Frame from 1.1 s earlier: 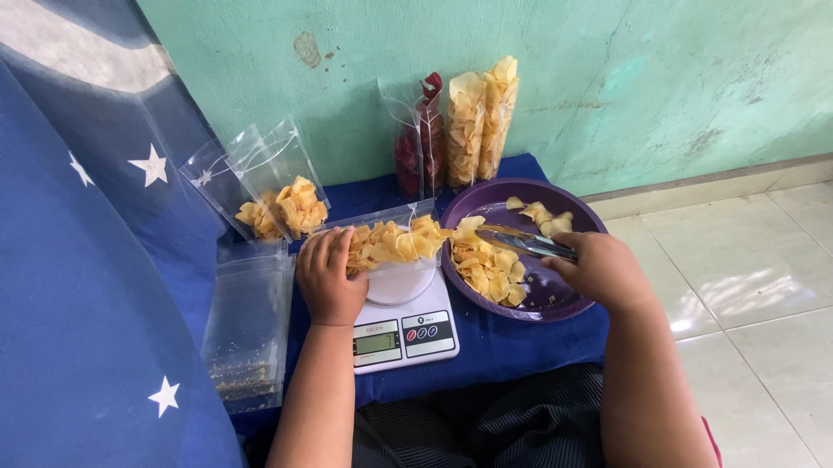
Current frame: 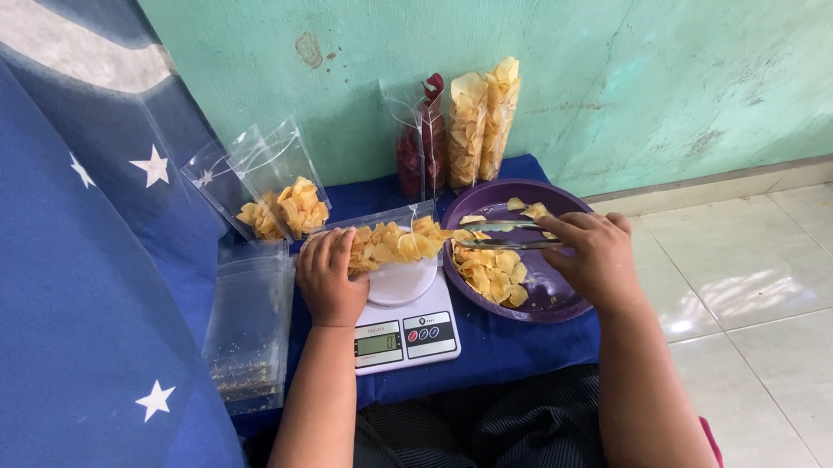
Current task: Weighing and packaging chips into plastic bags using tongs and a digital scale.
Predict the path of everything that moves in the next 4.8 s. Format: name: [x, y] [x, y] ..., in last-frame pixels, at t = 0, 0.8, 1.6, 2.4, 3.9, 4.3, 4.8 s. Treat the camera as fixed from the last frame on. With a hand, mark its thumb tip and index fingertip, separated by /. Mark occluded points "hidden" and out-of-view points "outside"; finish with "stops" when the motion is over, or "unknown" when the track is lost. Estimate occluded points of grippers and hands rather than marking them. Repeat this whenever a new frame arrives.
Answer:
clear plastic bag of yellow chips: [383, 243] [385, 245] [378, 242] [356, 214] [374, 219] stops
metal tongs: [513, 234] [511, 234] [534, 223] [523, 231] stops
left hand: [361, 265]/[354, 228] [365, 263]/[358, 229] [351, 265]/[341, 229] [379, 252]/[347, 238] [285, 248]/[308, 244] [288, 248]/[310, 244] [303, 252]/[316, 240]
right hand: [543, 252]/[538, 222] [542, 244]/[536, 225] [553, 250]/[564, 229] [533, 248]/[548, 247] stops

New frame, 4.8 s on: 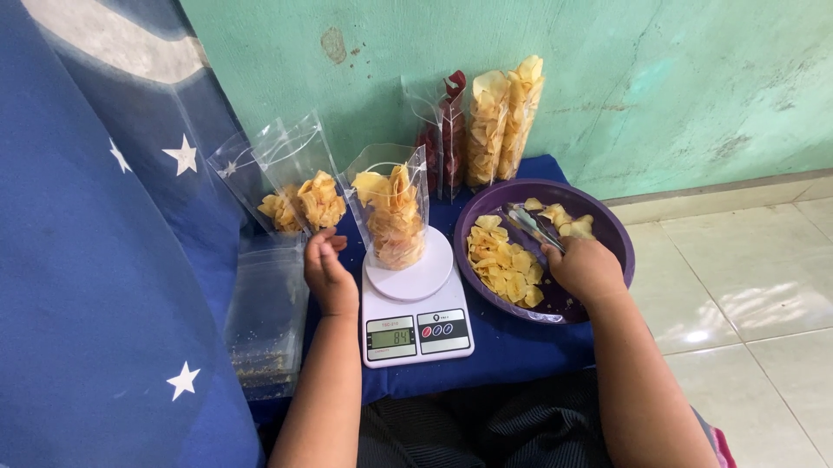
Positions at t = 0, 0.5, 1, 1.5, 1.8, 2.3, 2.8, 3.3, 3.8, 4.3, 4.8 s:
clear plastic bag of yellow chips: [392, 213] [388, 206] [388, 234] [393, 243] [395, 247] [391, 241] stops
metal tongs: [535, 230] [536, 210] [548, 214] [514, 240] [499, 250] [512, 242] [546, 227] [549, 232] [546, 233] [583, 258] [584, 272]
left hand: [322, 242]/[335, 231] [423, 248]/[374, 208] [373, 237]/[358, 219] [361, 244]/[363, 226] [358, 245]/[365, 226] [359, 246]/[358, 227] [364, 248]/[351, 227] [365, 248]/[350, 228] [365, 248]/[352, 228] [363, 260]/[352, 228] [362, 259]/[350, 228]
right hand: [547, 248]/[562, 248] [548, 232]/[558, 235] [562, 242]/[571, 209] [534, 268]/[533, 229] [516, 275]/[520, 244] [529, 270]/[533, 240] [564, 258]/[571, 232] [564, 260]/[575, 242] [562, 258]/[573, 243] [612, 285]/[613, 276] [619, 297]/[618, 276]

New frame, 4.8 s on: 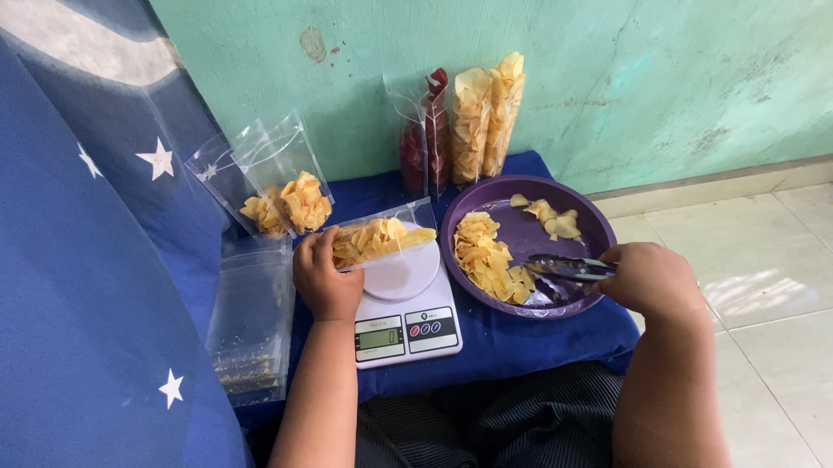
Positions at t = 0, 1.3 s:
metal tongs: [573, 268] [485, 250]
right hand: [607, 292]/[606, 272] [518, 254]/[507, 236]

